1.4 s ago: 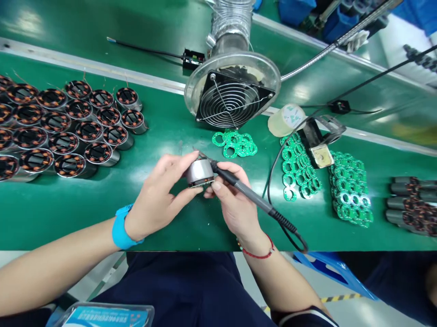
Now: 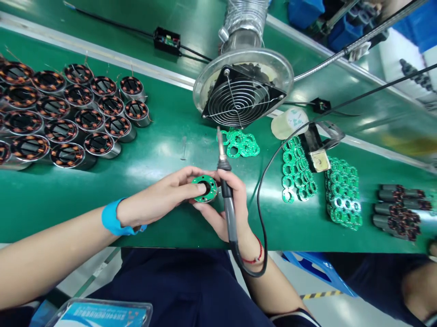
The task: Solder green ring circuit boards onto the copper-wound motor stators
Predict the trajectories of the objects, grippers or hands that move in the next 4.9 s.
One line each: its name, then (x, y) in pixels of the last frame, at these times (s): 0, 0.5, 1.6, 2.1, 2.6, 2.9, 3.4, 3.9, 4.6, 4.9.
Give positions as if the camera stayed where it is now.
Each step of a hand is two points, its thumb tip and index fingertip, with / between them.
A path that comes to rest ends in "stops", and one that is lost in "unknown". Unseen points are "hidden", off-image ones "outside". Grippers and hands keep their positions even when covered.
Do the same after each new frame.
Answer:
soldering iron: (227, 195) (237, 199) (234, 209) (289, 212) (308, 215) (296, 199) (239, 163) (228, 177) (260, 205) (267, 219)
motor stator with green ring board: (203, 189) (202, 183) (206, 219) (197, 139) (167, 59) (151, 16) (151, 16) (151, 16) (151, 16) hidden
copper-wound motor stator: (138, 112) (138, 112) (138, 112) (138, 112) (138, 112) (140, 112) (186, 168) (192, 173) (194, 188) (200, 188)
green ring circuit board: hidden hidden hidden hidden hidden hidden (231, 156) (221, 175) (217, 177) (217, 177)
left hand: (210, 188)/(211, 181) (205, 192)/(208, 173) (211, 221)/(217, 203) (194, 148)/(191, 137) unknown
right hand: (196, 204)/(215, 171) (218, 187)/(216, 179) (213, 213)/(210, 197) (261, 209)/(269, 197) (291, 212)/(292, 199) (273, 186)/(274, 179) (232, 166)/(231, 151) (214, 178)/(220, 160) (244, 189)/(243, 170) (251, 207)/(248, 202)

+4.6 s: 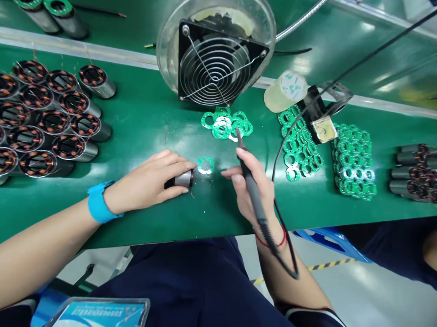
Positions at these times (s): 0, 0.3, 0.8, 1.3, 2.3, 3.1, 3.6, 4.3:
soldering iron: (251, 188) (261, 202) (259, 201) (257, 199) (226, 183) (210, 170) (199, 176) (200, 175)
green ring circuit board: (206, 165) (206, 165) (206, 165) (206, 165) (207, 161) (185, 172) stops
left hand: (188, 185)/(197, 170) (196, 184)/(201, 168) (196, 182)/(200, 167) (195, 180)/(199, 166) (193, 177)/(195, 163) (177, 176)/(187, 165) (168, 164)/(172, 169) (177, 164)/(177, 169)
right hand: (231, 172)/(230, 152) (243, 191)/(240, 186) (239, 191)/(236, 188) (236, 191)/(234, 187) (213, 182)/(208, 167) (192, 168)/(187, 148) (177, 180)/(175, 152) (182, 179)/(170, 150)

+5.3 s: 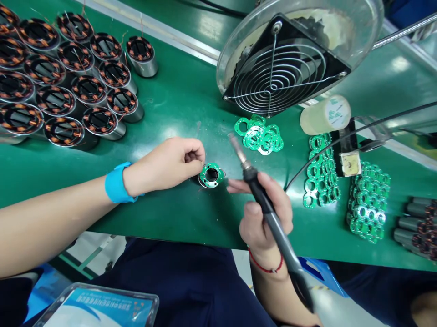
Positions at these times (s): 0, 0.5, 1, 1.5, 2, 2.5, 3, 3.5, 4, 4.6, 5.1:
soldering iron: (265, 204) (232, 182) (225, 193) (269, 206) (267, 208) (234, 182) (222, 198) (266, 207) (269, 220) (229, 182) (260, 205)
green ring circuit board: (211, 174) (215, 171) (210, 174) (213, 169) (213, 169) (218, 168) (209, 172) (212, 172) (211, 171) (213, 173) (217, 178)
left hand: (200, 164)/(198, 169) (199, 168)/(198, 167) (207, 164)/(206, 168) (198, 160)/(197, 167) (196, 161)/(198, 166) (198, 168)/(199, 169) (207, 166)/(203, 170) (203, 162)/(200, 167) (198, 161)/(196, 167) (205, 163)/(204, 165) (223, 176)/(227, 177)
right hand: (245, 200)/(251, 174) (211, 179)/(213, 156) (209, 181)/(203, 167) (250, 201)/(245, 173) (248, 202)/(243, 173) (211, 177)/(213, 149) (208, 186)/(203, 169) (249, 201)/(243, 173) (250, 210)/(244, 185) (203, 181)/(214, 158) (237, 182)/(239, 172)

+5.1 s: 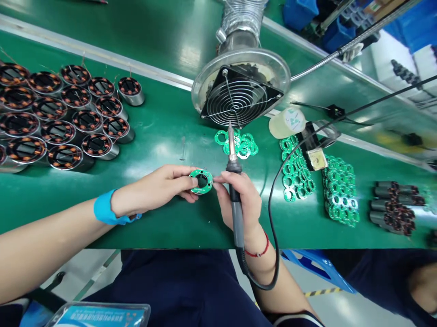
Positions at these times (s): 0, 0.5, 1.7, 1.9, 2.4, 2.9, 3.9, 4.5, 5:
soldering iron: (236, 198) (248, 190) (241, 189) (242, 193) (232, 191) (230, 188) (230, 227) (308, 157) (299, 190)
copper-wound motor stator: (200, 182) (204, 172) (201, 174) (203, 181) (201, 185) (198, 175) (197, 221) (185, 30) (159, 20)
green ring circuit board: (201, 182) (207, 179) (204, 184) (204, 185) (201, 184) (200, 182) (198, 223) (189, 26) (157, 11)
left hand: (206, 180)/(212, 181) (198, 179)/(204, 153) (195, 183)/(204, 164) (202, 184)/(205, 169) (209, 188)/(212, 184) (195, 183)/(203, 166) (208, 214)/(202, 216) (184, 44)/(181, 48) (143, 105)/(131, 98)
right hand: (218, 183)/(215, 173) (215, 179)/(223, 165) (213, 183)/(222, 165) (215, 187)/(226, 166) (200, 196)/(222, 166) (215, 179)/(215, 166) (206, 215)/(199, 206) (291, 142)/(288, 135) (279, 177)/(280, 165)

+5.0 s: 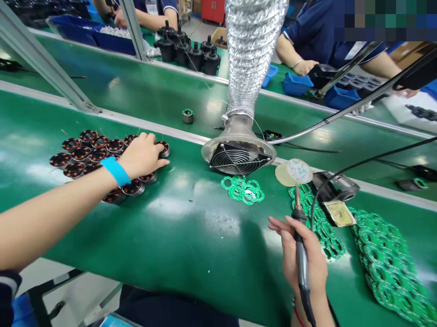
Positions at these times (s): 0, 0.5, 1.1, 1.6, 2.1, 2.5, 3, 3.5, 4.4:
soldering iron: (301, 250) (243, 204) (255, 253) (264, 260) (259, 255) (258, 254) (254, 264) (251, 259) (221, 229)
copper-wound motor stator: (163, 150) (195, 210) (196, 221) (205, 218) (205, 216) (204, 214) (204, 215) (204, 215) (196, 221)
green ring circuit board: hidden (234, 194) (219, 209) (219, 209) (219, 209) (219, 209) (219, 209) (219, 209) (205, 221)
left hand: (167, 157)/(160, 152) (196, 220)/(198, 202) (197, 225)/(206, 214) (207, 224)/(212, 211) (207, 224)/(213, 211) (205, 220)/(211, 208) (206, 221)/(212, 210) (206, 221)/(211, 210) (197, 227)/(202, 215)
right hand: (279, 230)/(279, 218) (234, 208)/(236, 194) (239, 238)/(240, 223) (246, 243)/(244, 239) (243, 242)/(244, 236) (242, 240)/(242, 234) (236, 244)/(236, 240) (235, 246)/(241, 232) (208, 222)/(208, 206)

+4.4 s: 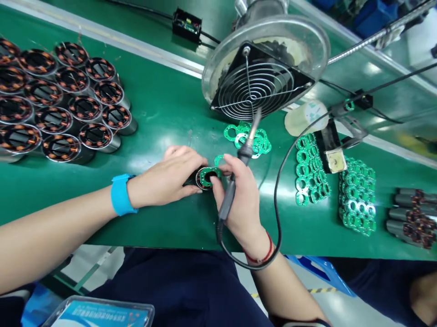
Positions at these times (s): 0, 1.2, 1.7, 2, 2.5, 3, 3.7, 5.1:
soldering iron: (233, 184) (265, 213) (252, 198) (224, 192) (219, 197) (256, 200) (235, 189) (263, 226)
copper-wound motor stator: (200, 178) (202, 181) (203, 180) (203, 179) (204, 175) (207, 175) (207, 174) (209, 178)
left hand: (199, 184)/(204, 171) (195, 170)/(191, 175) (191, 168)/(191, 174) (188, 170)/(194, 168) (204, 172)/(200, 173) (197, 169)/(197, 172) (197, 166)/(198, 170) (201, 168)/(199, 173)
right hand: (214, 178)/(216, 158) (243, 205)/(231, 184) (234, 197)/(244, 170) (204, 185)/(201, 163) (201, 189)/(197, 175) (241, 194)/(241, 172) (218, 186)/(220, 160) (241, 214)/(232, 198)

